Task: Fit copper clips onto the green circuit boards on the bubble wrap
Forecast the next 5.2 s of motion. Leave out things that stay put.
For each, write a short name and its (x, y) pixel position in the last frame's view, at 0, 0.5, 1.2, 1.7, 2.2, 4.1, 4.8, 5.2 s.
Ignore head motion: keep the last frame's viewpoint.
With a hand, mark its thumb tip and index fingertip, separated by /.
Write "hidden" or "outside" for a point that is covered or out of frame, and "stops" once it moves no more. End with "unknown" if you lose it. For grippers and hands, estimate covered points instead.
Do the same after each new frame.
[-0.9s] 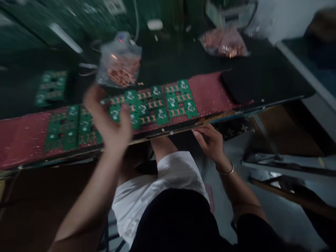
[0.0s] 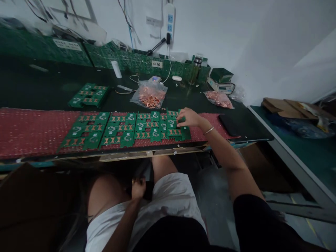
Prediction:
stack of green circuit boards with copper clips: (178, 126) (173, 127) (149, 128) (120, 129) (117, 135) hidden (136, 111) (143, 117)
left hand: (143, 178)/(145, 178) (143, 178)/(146, 178) (146, 178)/(146, 178) (146, 179)/(145, 179) (141, 182)/(144, 179) (138, 178)/(145, 179) (99, 102)/(64, 91) (102, 103)/(71, 91)
right hand: (178, 126)/(179, 122) (172, 129)/(172, 124) (151, 128)/(152, 124) (127, 126)/(132, 122) (120, 134)/(124, 129) unknown

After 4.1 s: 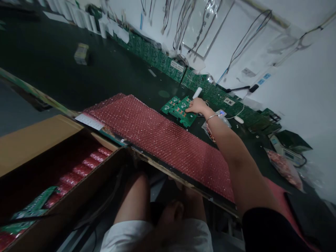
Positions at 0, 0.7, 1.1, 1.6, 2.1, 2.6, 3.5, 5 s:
stack of green circuit boards with copper clips: hidden (221, 146) (223, 154) (225, 156) (219, 145) (203, 118) (271, 143) (184, 113)
short stack of green circuit boards: (171, 106) (177, 104) (176, 106) (177, 109) (184, 117) (181, 111) (181, 111) (183, 117)
clear bag of copper clips: (214, 126) (214, 126) (214, 126) (214, 126) (214, 126) (214, 126) hidden (221, 134)
left hand: (181, 205)/(185, 211) (185, 116)/(170, 99) (182, 115)/(169, 98) (173, 117)/(172, 99) (171, 118)/(186, 107) (175, 123)/(174, 106) unknown

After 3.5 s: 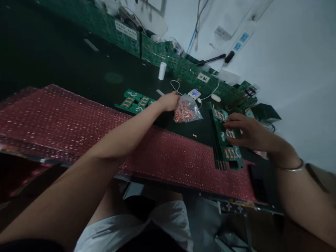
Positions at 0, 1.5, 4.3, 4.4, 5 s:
stack of green circuit boards with copper clips: (227, 140) (141, 105) (137, 103) stops
short stack of green circuit boards: (135, 104) (140, 112) stops
right hand: (225, 138)/(221, 133) (157, 115)/(160, 102) unknown

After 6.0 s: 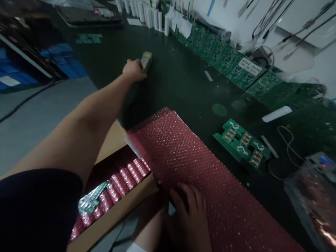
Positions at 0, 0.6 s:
long yellowish box: (145, 62) (163, 91)
left hand: (147, 75)/(137, 67) (156, 113)/(146, 102)
right hand: (167, 208)/(171, 192) (166, 224)/(172, 198)

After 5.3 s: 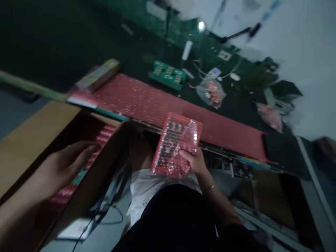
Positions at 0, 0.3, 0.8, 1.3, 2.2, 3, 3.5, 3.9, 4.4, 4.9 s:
red bubble wrap bundle of boards: (176, 146) (249, 146) (263, 135) (251, 135) (250, 134) (245, 133) (247, 132) (245, 124) (227, 127) (212, 120)
black phone: (273, 147) (273, 147) hidden hidden (268, 139) (267, 143) stops
left hand: (107, 147)/(107, 145) (229, 135)/(213, 129) (253, 126)/(247, 124) (271, 160)/(266, 146) (265, 157)/(263, 141) (258, 154)/(260, 142) (264, 158)/(267, 144) (268, 144)/(268, 132) (242, 151)/(248, 139) (216, 140)/(220, 125)
right hand: (179, 151)/(181, 147) (243, 137)/(227, 136) (275, 144)/(270, 147) (286, 150)/(277, 146) (270, 143)/(271, 142) (269, 143)/(269, 145) (273, 142)/(275, 142) (274, 143)/(271, 143) stops

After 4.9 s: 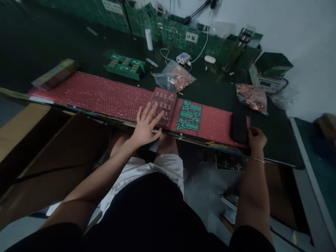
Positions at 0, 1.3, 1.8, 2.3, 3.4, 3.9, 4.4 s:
long yellowish box: (56, 74) (56, 74) (56, 74) hidden outside (28, 73) (40, 77)
red bubble wrap bundle of boards: (163, 107) (108, 96) (76, 89) (51, 80) (76, 93) stops
green circuit board: hidden hidden hidden (69, 86) (69, 86) (69, 86) (69, 69)
left hand: (161, 127)/(163, 110) (97, 107)/(95, 100) (59, 99)/(46, 83) (16, 87)/(20, 91) outside (39, 82)/(20, 75) (65, 73)/(54, 60)
right hand: (249, 128)/(249, 130) (246, 132)/(248, 134) (245, 133)/(247, 135) (171, 98)/(175, 98) (40, 99)/(52, 93) (41, 100)/(48, 96) (86, 113)/(90, 110)

